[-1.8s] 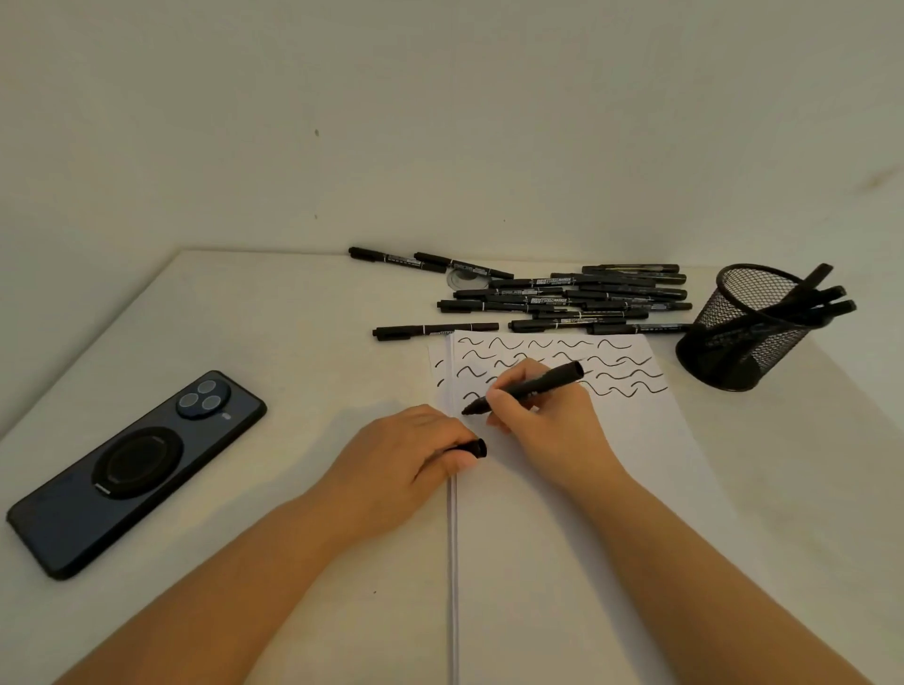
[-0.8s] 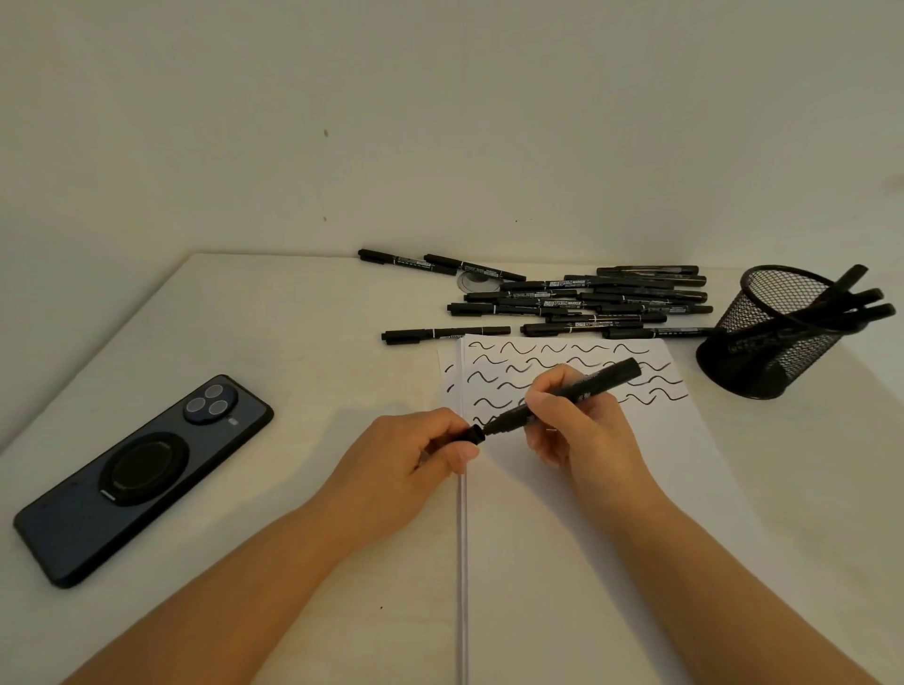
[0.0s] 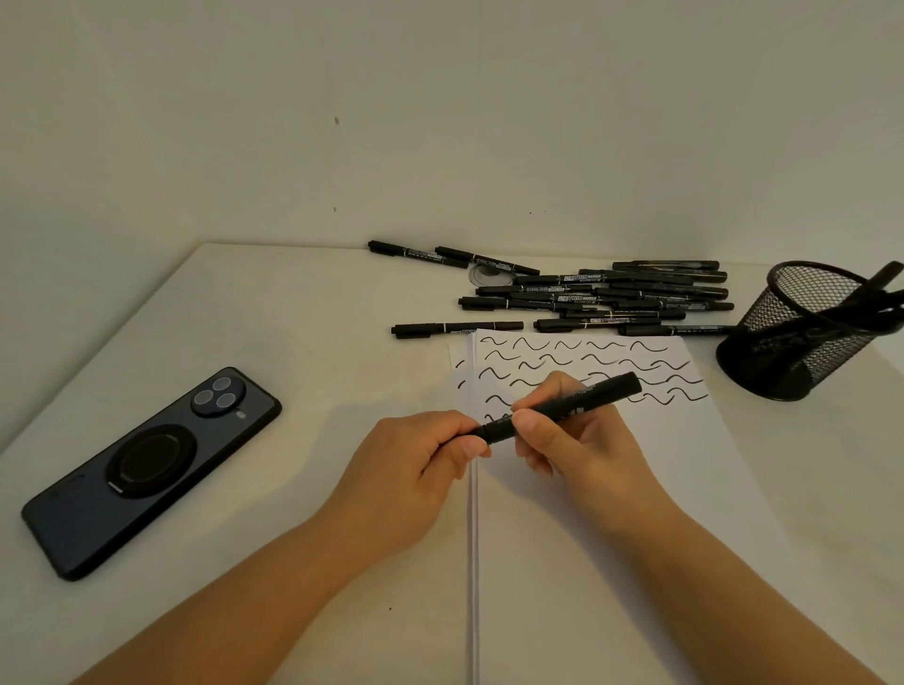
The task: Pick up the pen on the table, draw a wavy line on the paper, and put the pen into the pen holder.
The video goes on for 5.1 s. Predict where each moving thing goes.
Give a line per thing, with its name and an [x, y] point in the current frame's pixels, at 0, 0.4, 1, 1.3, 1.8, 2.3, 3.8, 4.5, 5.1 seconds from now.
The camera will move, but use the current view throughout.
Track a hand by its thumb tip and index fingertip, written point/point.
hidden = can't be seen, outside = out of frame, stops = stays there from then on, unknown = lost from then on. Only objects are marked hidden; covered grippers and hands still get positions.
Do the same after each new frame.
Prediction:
thick black marker: [551, 411] [549, 416] [495, 377] [597, 337] outside [893, 270] hidden hidden hidden
thick black marker: [665, 266] [665, 266] [665, 266] [665, 266] [665, 266] [679, 270] [620, 373] [764, 336] [591, 392]
black marker cap: hidden hidden hidden hidden hidden hidden [533, 401] [506, 491] [483, 409]
left hand: [477, 433]/[490, 457] [471, 443]/[489, 475] [431, 364]/[442, 371] [617, 300]/[587, 318] [661, 218]/[656, 218] [641, 266]/[628, 263] [562, 403]/[553, 394] [513, 472]/[514, 526] [483, 415]/[493, 425]
right hand: [505, 416]/[517, 419] [510, 430]/[514, 427] [547, 381]/[550, 379] [586, 369]/[593, 359] outside [874, 257]/outside [588, 356]/[561, 389] [724, 320]/[711, 343] [556, 397]/[551, 403]

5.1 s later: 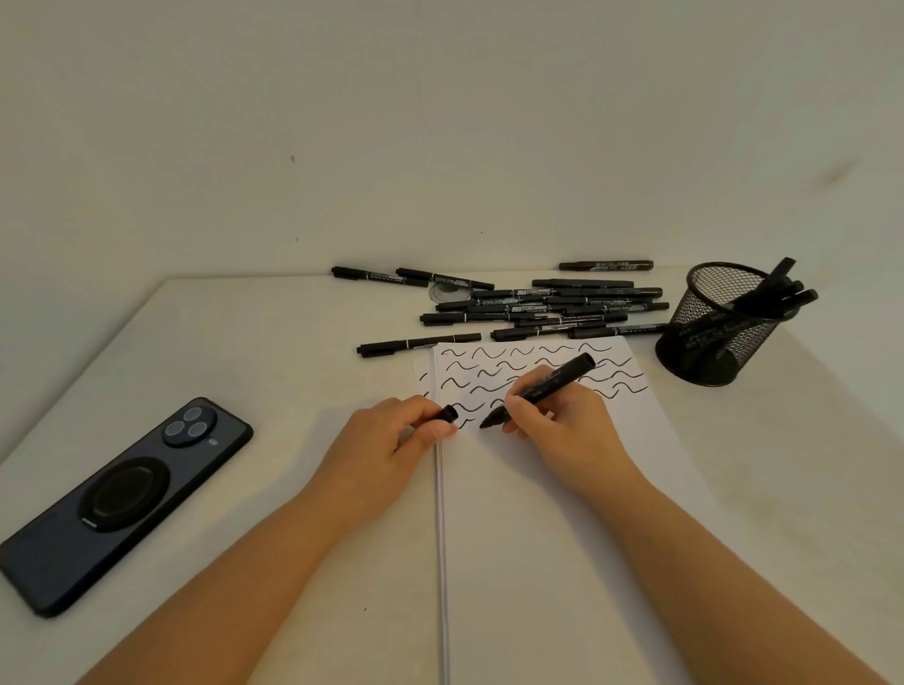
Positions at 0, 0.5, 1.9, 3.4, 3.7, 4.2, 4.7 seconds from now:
thick black marker: [538, 391] [593, 375] [524, 409] [625, 279] [792, 213] [753, 264] [734, 286]
black marker cap: [444, 415] [446, 419] [457, 433] hidden hidden hidden hidden
left hand: [443, 421]/[454, 429] [448, 427]/[457, 430] [461, 424]/[456, 435] [637, 234]/[603, 270] [580, 224]/[583, 228] [552, 278]/[550, 276] [552, 270]/[543, 271]
right hand: [509, 399]/[504, 404] [561, 373]/[559, 379] [496, 407]/[493, 409] [609, 305]/[616, 292] [792, 195]/[804, 177] [765, 246]/[775, 199] [742, 255]/[731, 228]

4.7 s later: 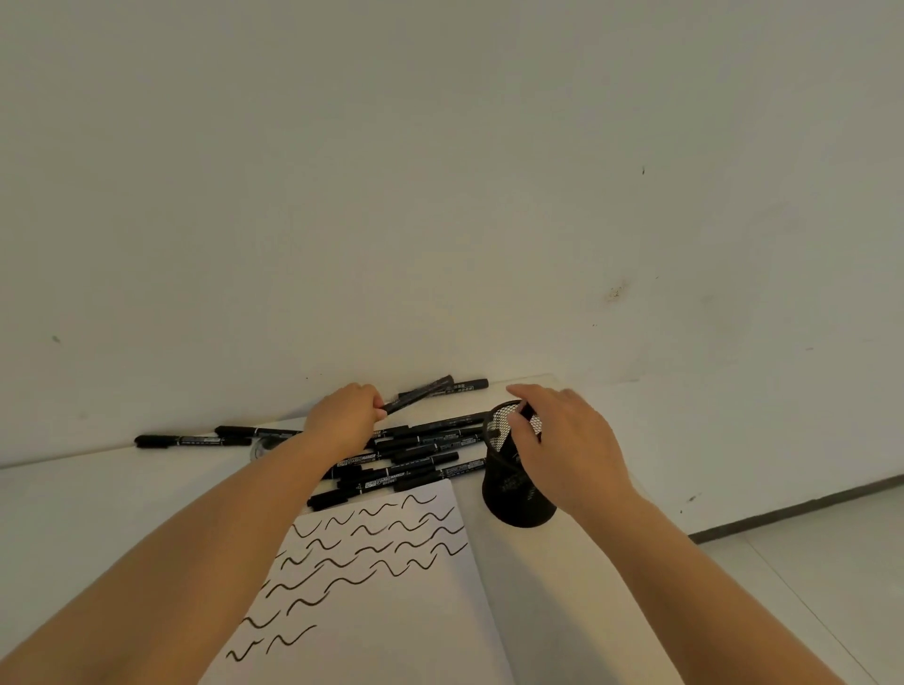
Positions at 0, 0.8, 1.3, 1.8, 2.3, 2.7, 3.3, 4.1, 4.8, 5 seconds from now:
thick black marker: [412, 395] [359, 579] [456, 525] [381, 568] [402, 560] [350, 601] [316, 626] [321, 624] [274, 640] [321, 581]
black marker cap: hidden [269, 623] [136, 663] [234, 641] [252, 656] [256, 662] [232, 678] hidden hidden hidden
left hand: [382, 404]/[377, 403] [298, 617]/[304, 610] [132, 665]/outside [239, 644]/[251, 653] [257, 664]/[260, 667] [265, 672]/[270, 656] [256, 670]/[261, 666] [257, 675]/outside [241, 627]/[227, 648] [277, 583]/[277, 591]
right hand: [513, 404]/[506, 373] [342, 549]/[323, 585] [434, 510]/[426, 547] [356, 571]/[350, 586] [370, 557]/[359, 567] [341, 593]/[324, 617] [302, 634]/[293, 631] [307, 626]/[293, 638] [264, 653]/[269, 622] [298, 595]/[298, 569]

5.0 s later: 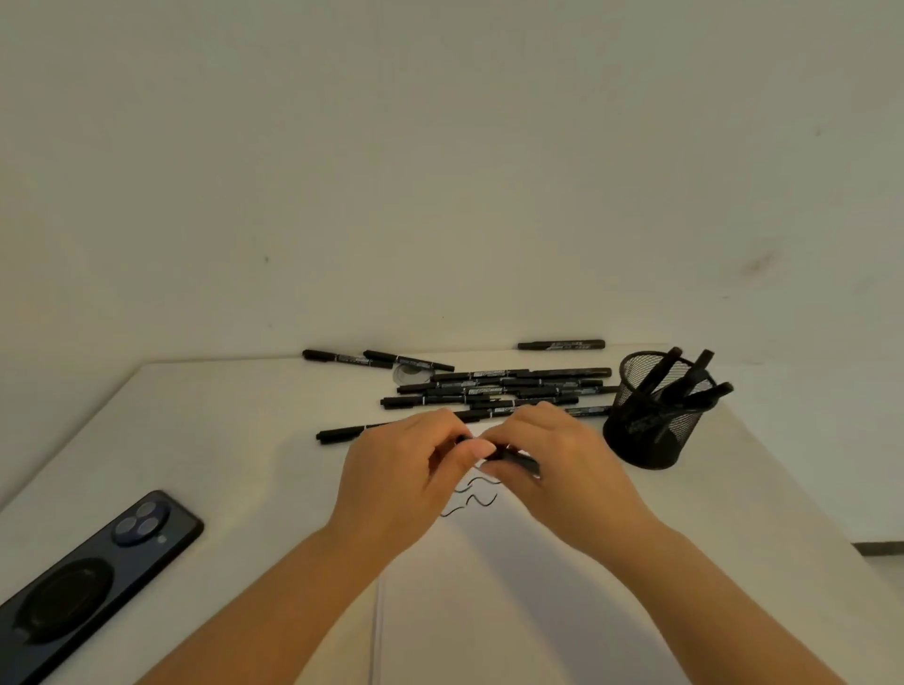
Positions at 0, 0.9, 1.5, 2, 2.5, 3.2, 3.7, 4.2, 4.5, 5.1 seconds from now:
thick black marker: [501, 452] [676, 356] [659, 364] hidden hidden hidden hidden hidden hidden hidden
thick black marker: [561, 345] [565, 343] [560, 327] [553, 377] [528, 462] [578, 466] [585, 467] [556, 488] [539, 502] [549, 525]
black marker cap: hidden hidden hidden hidden [467, 500] [460, 521] [457, 521] [456, 520] [458, 528] [468, 549]
left hand: [485, 436]/[466, 454] [538, 339]/[536, 334] [534, 327]/[524, 326] [500, 394]/[508, 387] [471, 492]/[467, 516] [465, 522]/[465, 531] [465, 526]/[467, 536] [467, 529]/[468, 538] [474, 537]/[475, 541] [493, 545]/[487, 540]
right hand: [477, 463]/[475, 445] [664, 349]/[676, 304] [656, 349]/[652, 330] [535, 372]/[525, 368] [499, 444]/[487, 486] [546, 468]/[540, 474] [554, 474]/[554, 488] [540, 475]/[529, 490] [521, 494]/[505, 506] [524, 504]/[517, 537]

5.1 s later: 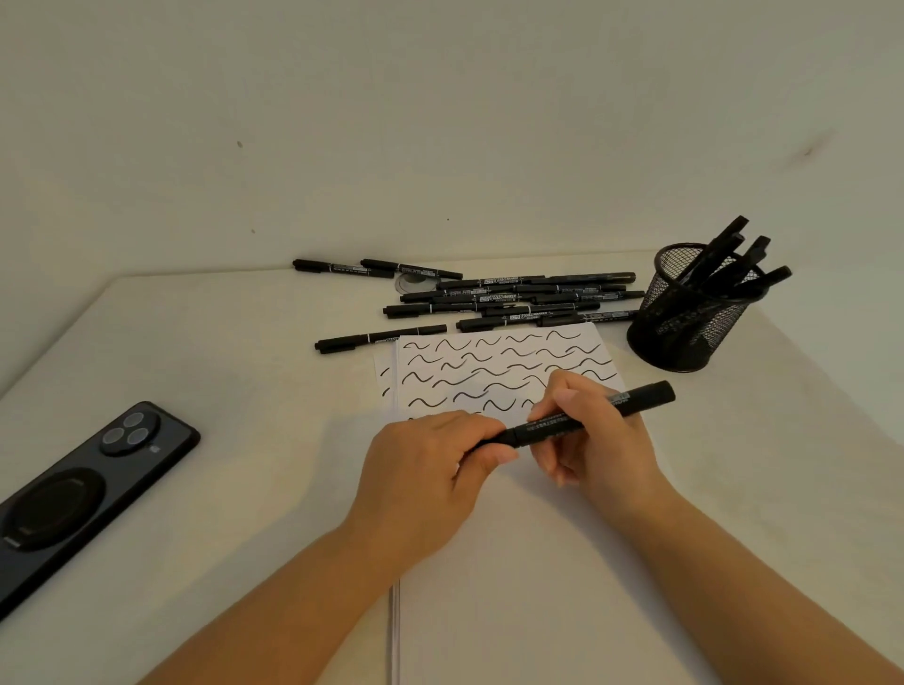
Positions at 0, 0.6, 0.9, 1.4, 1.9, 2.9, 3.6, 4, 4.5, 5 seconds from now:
thick black marker: [576, 418] [591, 431] [562, 415] [509, 399] [718, 255] [678, 234] hidden hidden hidden hidden
thick black marker: [585, 278] [585, 278] [585, 278] [585, 278] [585, 278] [572, 269] [593, 229] [598, 332] [620, 351] [708, 350]
black marker cap: hidden hidden hidden hidden hidden hidden hidden [528, 358] [552, 386] [521, 413]
left hand: [517, 437]/[508, 436] [514, 459]/[535, 489] [493, 424]/[504, 431] [476, 372]/[467, 398] [571, 248]/[565, 247] [546, 267]/[535, 266] [539, 260]/[546, 264] [556, 355]/[547, 352] [547, 382]/[557, 419] [522, 411]/[523, 444]
right hand: [549, 397]/[542, 429] [552, 412]/[550, 452] [540, 396]/[540, 421] [507, 413]/[503, 396] [702, 239]/[708, 218] [685, 230]/[679, 177] [623, 281]/[611, 274] [581, 317]/[558, 337] [595, 335]/[575, 369] [670, 345]/[665, 361]

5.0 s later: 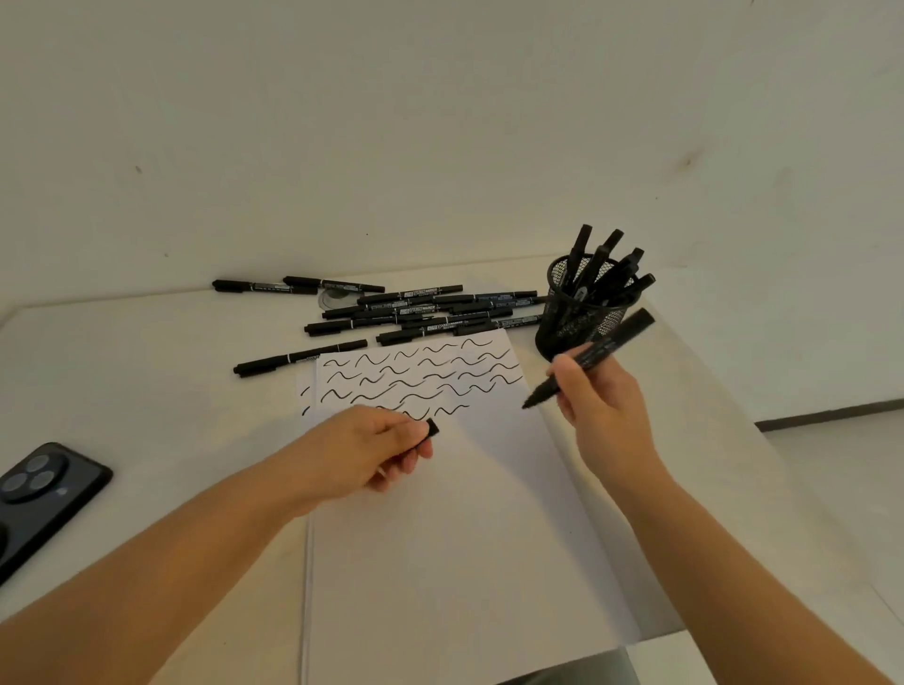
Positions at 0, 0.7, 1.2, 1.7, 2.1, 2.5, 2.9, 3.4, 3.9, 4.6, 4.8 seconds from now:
thick black marker: [589, 359] [549, 379] [548, 356] [504, 391] [488, 403] [490, 405] [489, 407] [492, 405] [514, 421] [511, 418] [487, 406]
left hand: [428, 427]/[428, 459] [432, 414]/[433, 422] [424, 421]/[427, 414] [429, 426]/[431, 419] [434, 427]/[436, 424] [433, 423]/[432, 438] [426, 429]/[434, 463] [431, 422]/[439, 446] [446, 428]/[443, 430] [460, 436]/[457, 456] [430, 408]/[435, 418]
right hand: [557, 356]/[550, 372] [519, 385]/[516, 390] [523, 345]/[516, 350] [489, 377]/[482, 384] [474, 385]/[479, 404] [471, 395]/[474, 410] [467, 405]/[467, 412] [466, 401]/[468, 408] [476, 403]/[498, 426] [481, 392]/[484, 426] [489, 378]/[490, 410]

